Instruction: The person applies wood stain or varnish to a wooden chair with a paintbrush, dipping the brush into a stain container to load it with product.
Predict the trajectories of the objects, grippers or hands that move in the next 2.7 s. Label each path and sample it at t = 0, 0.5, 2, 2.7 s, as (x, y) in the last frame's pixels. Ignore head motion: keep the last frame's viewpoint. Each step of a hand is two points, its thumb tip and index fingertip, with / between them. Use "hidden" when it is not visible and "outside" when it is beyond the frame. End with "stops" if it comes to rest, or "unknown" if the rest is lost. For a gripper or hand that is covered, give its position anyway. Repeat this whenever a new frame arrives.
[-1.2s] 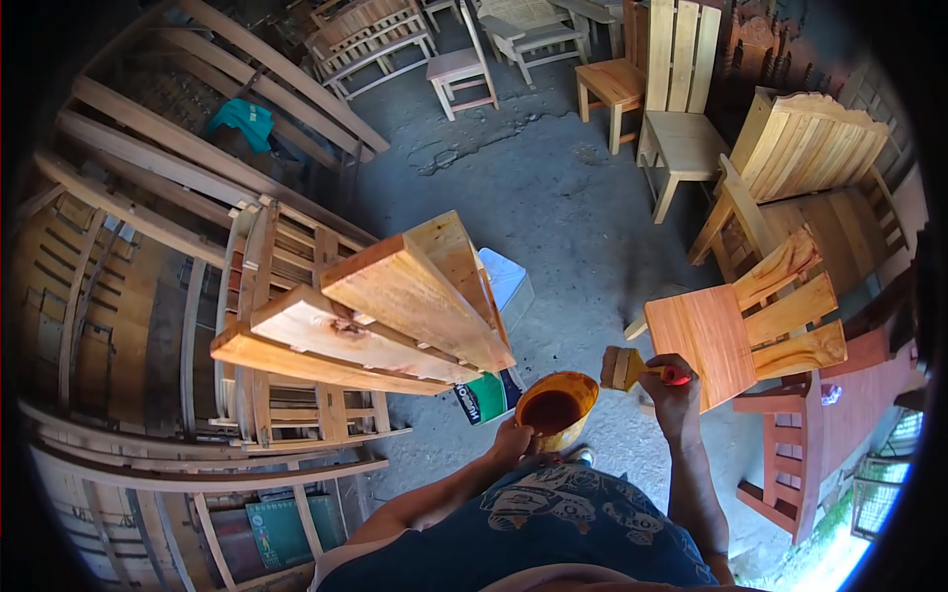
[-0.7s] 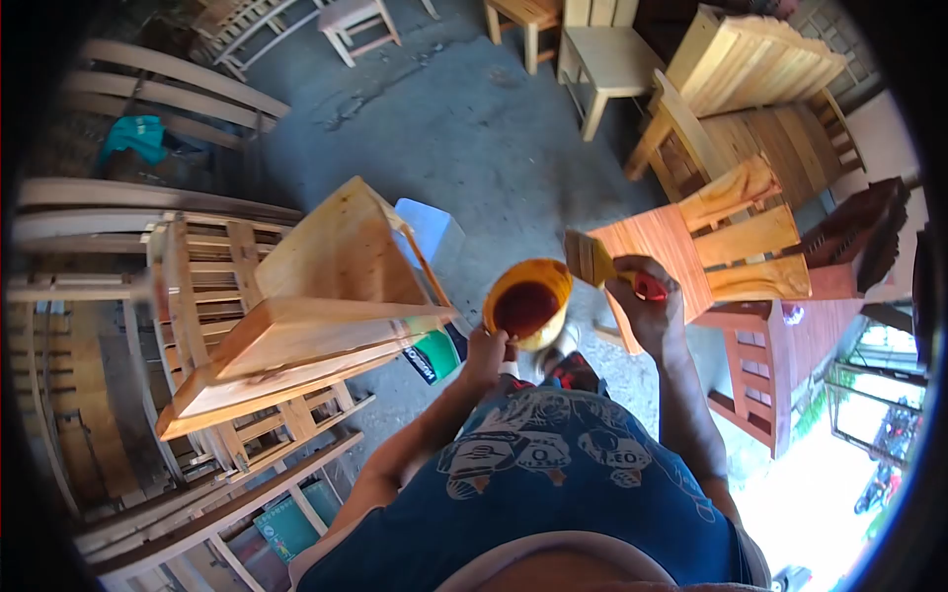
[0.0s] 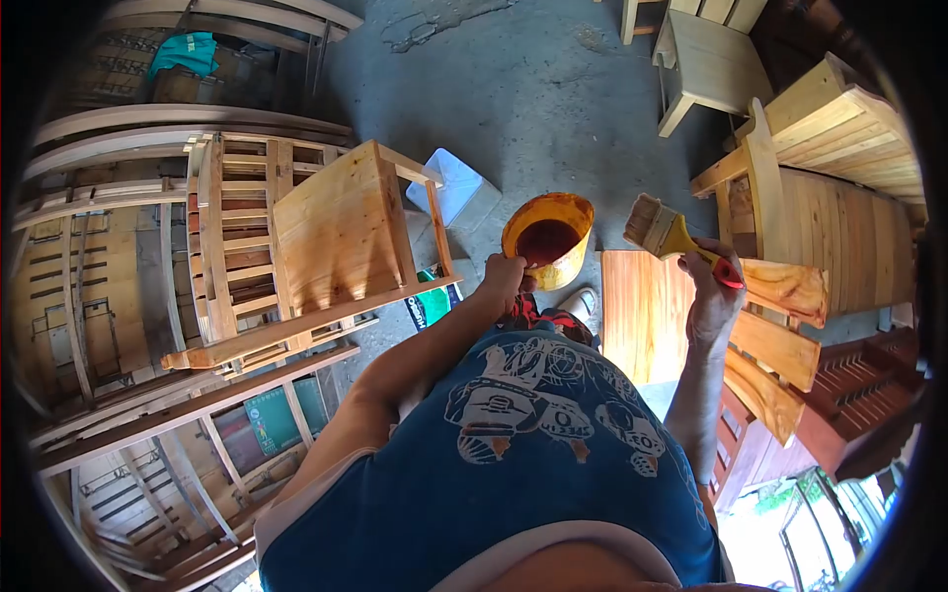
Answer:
yellow stain container: (548, 240) (560, 159) outside outside
paintbrush with yellow and red handle: (674, 238) (642, 131) outside outside
left hand: (525, 257)/(528, 262) (539, 175)/(542, 176) outside/(405, 0) outside
right hand: (693, 256)/(701, 242) (661, 134)/(667, 129) outside outside

